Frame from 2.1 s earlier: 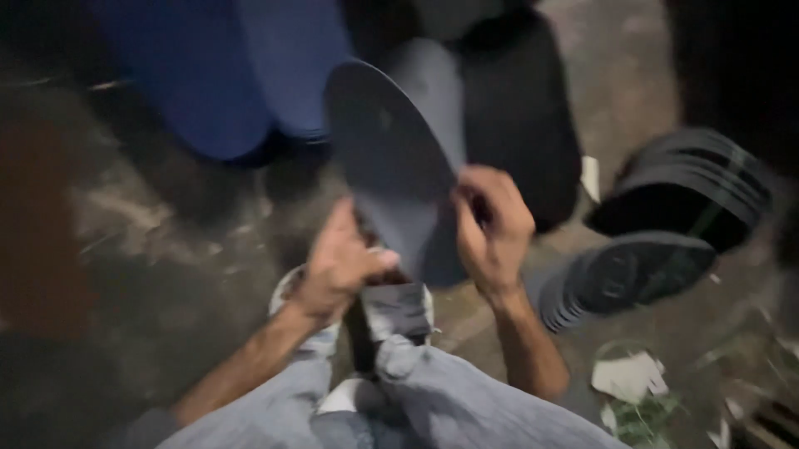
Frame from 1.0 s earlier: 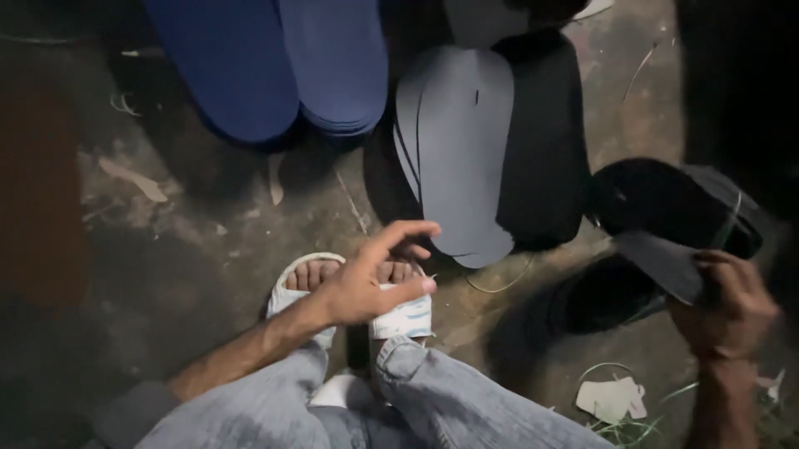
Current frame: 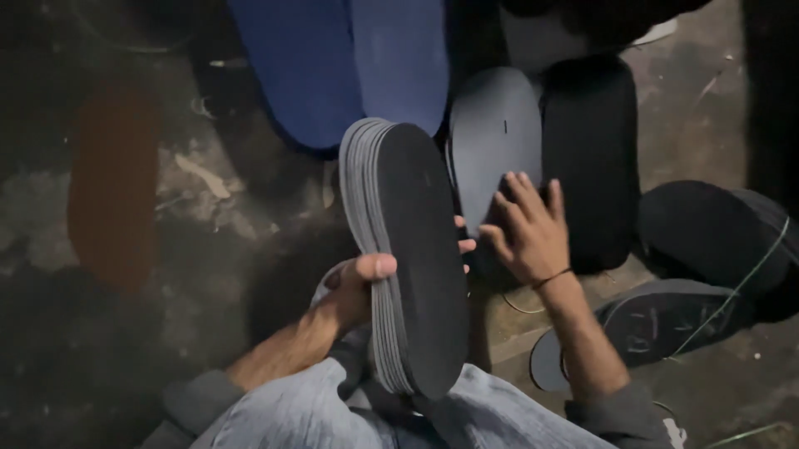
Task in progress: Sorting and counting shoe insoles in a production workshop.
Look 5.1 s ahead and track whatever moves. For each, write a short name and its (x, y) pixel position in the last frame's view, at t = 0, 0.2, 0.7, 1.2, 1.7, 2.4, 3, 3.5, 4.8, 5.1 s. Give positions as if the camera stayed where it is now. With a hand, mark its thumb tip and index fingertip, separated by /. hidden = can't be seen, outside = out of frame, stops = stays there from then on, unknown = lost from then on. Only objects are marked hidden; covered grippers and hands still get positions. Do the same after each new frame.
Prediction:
stack of grey and black insoles: (407, 256) (414, 247) (418, 245) (412, 244) (419, 242) (405, 239) (415, 238) (418, 235) (396, 234) (404, 235)
black insole: hidden hidden (572, 187) (597, 145) hidden hidden hidden hidden hidden hidden
black insole: hidden hidden hidden hidden (578, 164) (596, 157) hidden hidden hidden hidden
black insole: hidden hidden hidden hidden hidden (456, 222) (591, 137) hidden hidden hidden
left hand: (387, 276)/(449, 215) (409, 280)/(449, 216) (415, 285)/(447, 245) (412, 277)/(438, 242) (418, 287)/(457, 222) (418, 278)/(438, 247) (424, 277)/(432, 248) (423, 278)/(458, 223) (405, 263)/(447, 224) (408, 272)/(434, 201)
right hand: (485, 226)/(500, 193) (487, 232)/(495, 204) (601, 204)/(608, 176) (536, 209)/(544, 194) (610, 194)/(620, 179) (514, 228)/(526, 212) (542, 204)/(555, 183) (601, 203)/(612, 173) (528, 245)/(534, 224) (558, 213)/(583, 181)

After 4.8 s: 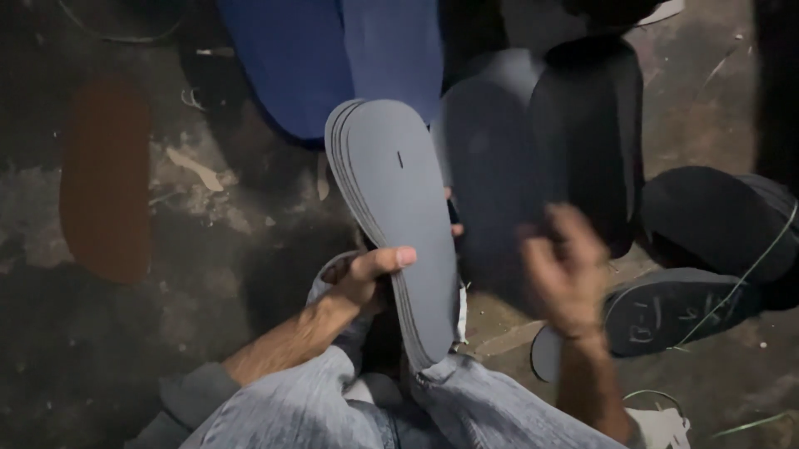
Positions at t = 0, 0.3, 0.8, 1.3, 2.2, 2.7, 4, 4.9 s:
stack of grey and black insoles: (399, 224) (408, 225) (422, 228) (428, 224) (425, 220) (425, 221) (429, 218) hidden
black insole: hidden hidden hidden hidden hidden hidden (588, 147) (554, 114)
left hand: (407, 255)/(450, 215) (411, 264)/(437, 192) (433, 268)/(457, 206) (434, 274)/(467, 201) (435, 271)/(464, 197) (437, 269)/(458, 196) (447, 287)/(459, 192) (422, 228)/(412, 192)
right hand: (531, 238)/(538, 216) (563, 205)/(590, 172) (531, 209)/(538, 182) (546, 216)/(561, 189) (572, 196)/(600, 170) (508, 215)/(518, 191) (553, 208)/(569, 189) (694, 248)/(735, 200)

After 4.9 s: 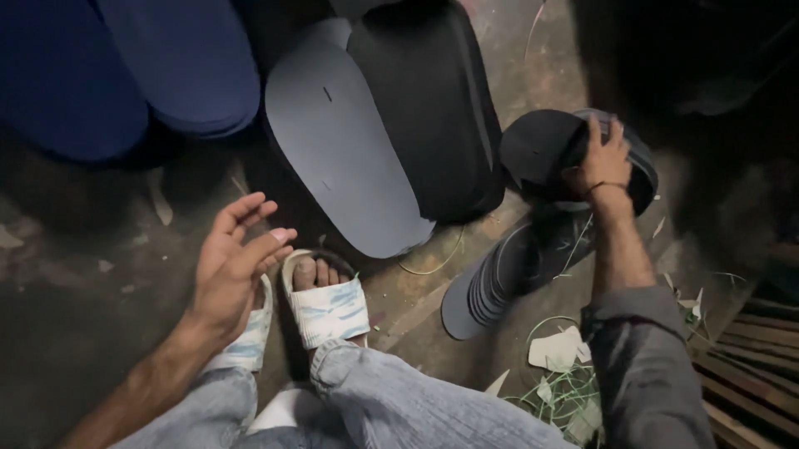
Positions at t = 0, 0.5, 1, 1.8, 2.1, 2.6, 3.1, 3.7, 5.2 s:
stack of grey and black insoles: (568, 152) (565, 158) (578, 178) (280, 157) (271, 178) (286, 169) (229, 164) (224, 202) (209, 209)
left hand: (275, 235)/(260, 197) (278, 235)/(263, 199) (302, 243)/(278, 193) (332, 290)/(208, 165) (270, 237)/(209, 150) (236, 207)/(201, 123) (285, 241)/(244, 167) (306, 307)/(302, 235) (285, 271)/(296, 227)
right hand: (571, 171)/(591, 117) (570, 176)/(593, 128) (611, 176)/(612, 155) (369, 183)/(323, 127) (386, 192)/(354, 148) (403, 198)/(401, 171) (358, 228)/(351, 167) (286, 244)/(296, 187) (421, 140)/(420, 116)

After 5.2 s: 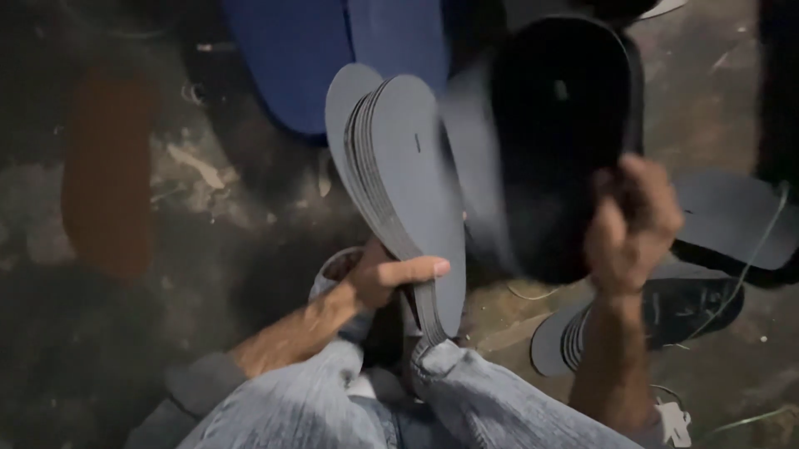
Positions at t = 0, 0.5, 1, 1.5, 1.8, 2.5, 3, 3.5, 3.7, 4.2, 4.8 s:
stack of grey and black insoles: (406, 200) (402, 198) (415, 201) (419, 199) (389, 196) (414, 193) (411, 200) (409, 198) (414, 215) (417, 196) (380, 183)
black insole: (559, 150) (602, 125) hidden hidden hidden hidden hidden hidden hidden hidden hidden
black insole: hidden hidden hidden hidden (480, 175) (598, 140) hidden hidden hidden hidden hidden
black insole: hidden hidden hidden hidden hidden hidden hidden (525, 167) (606, 145) (606, 145) hidden
left hand: (439, 271)/(445, 233) (441, 265)/(451, 219) (444, 275)/(456, 228) (445, 272)/(454, 234) (440, 267)/(450, 222) (445, 269)/(458, 215) (443, 264)/(453, 228) (442, 268)/(455, 216) (448, 276)/(461, 205) (447, 262)/(460, 207) (446, 259)/(453, 224)
right hand: (593, 186)/(599, 164) (537, 196)/(548, 175) (598, 194)/(613, 167) (515, 213)/(528, 193) (544, 226)/(551, 207) (493, 225)/(501, 199) (489, 219)/(501, 198) (571, 211)/(581, 182) (543, 219)/(558, 187) (481, 229)/(488, 205) (509, 219)/(518, 197)

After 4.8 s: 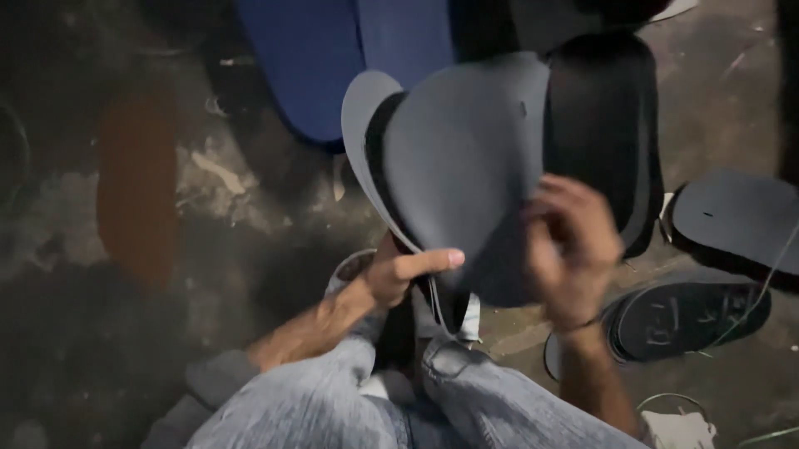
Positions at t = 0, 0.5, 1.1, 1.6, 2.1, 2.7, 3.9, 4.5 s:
stack of grey and black insoles: (385, 193) (388, 196) (397, 198) (415, 195) hidden hidden hidden hidden
stack of grey and black insoles: (737, 228) (737, 228) (737, 228) (737, 228) (737, 228) (737, 228) (568, 191) (526, 210)
black insole: hidden (459, 184) (586, 143) stops
grey insole: hidden hidden (482, 174) (494, 141) hidden hidden hidden hidden
left hand: (450, 263)/(457, 229) (450, 262)/(457, 219) (454, 251)/(457, 216) (457, 263)/(461, 218) (440, 243)/(424, 193) (431, 244)/(413, 201) (435, 239)/(449, 207) (444, 216)/(440, 166)
right hand: (511, 222)/(519, 201) (525, 234)/(533, 209) (535, 208)/(543, 182) (510, 224)/(522, 200) (560, 236)/(582, 218) (726, 247)/(710, 249) (595, 243)/(628, 217) (607, 230)/(640, 210)

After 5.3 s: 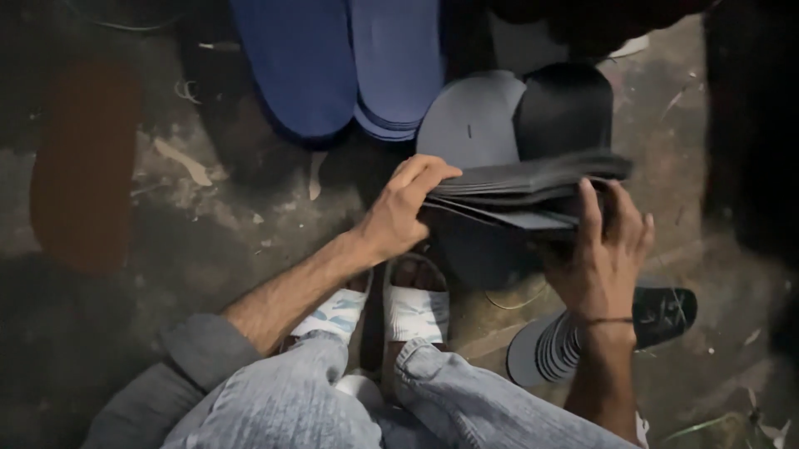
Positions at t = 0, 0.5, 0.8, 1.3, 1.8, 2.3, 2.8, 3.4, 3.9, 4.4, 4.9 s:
stack of grey and black insoles: (524, 193) (514, 175) (412, 196) (432, 216) (431, 209) (421, 215) (428, 217) (413, 215) (419, 215) (424, 219) (430, 216)
dark insole: hidden hidden hidden hidden hidden (623, 179) (593, 160) (665, 126) (642, 117) (544, 152) hidden
left hand: (426, 222)/(455, 180) (440, 206)/(406, 141) (440, 278)/(459, 190) (445, 258)/(463, 227) (453, 261)/(472, 201) (441, 261)/(456, 202) (450, 252)/(452, 216) (433, 241)/(444, 223) (435, 248)/(451, 224) (440, 252)/(453, 226) (440, 253)/(459, 232)
right hand: (553, 254)/(601, 193) (547, 241)/(541, 186) (436, 300)/(448, 225) (455, 242)/(487, 198) (502, 231)/(517, 200) (671, 193)/(683, 185) (614, 190)/(629, 169) (641, 180)/(650, 165) (596, 189)/(631, 159) (548, 190)/(558, 163) (537, 195)/(558, 174)

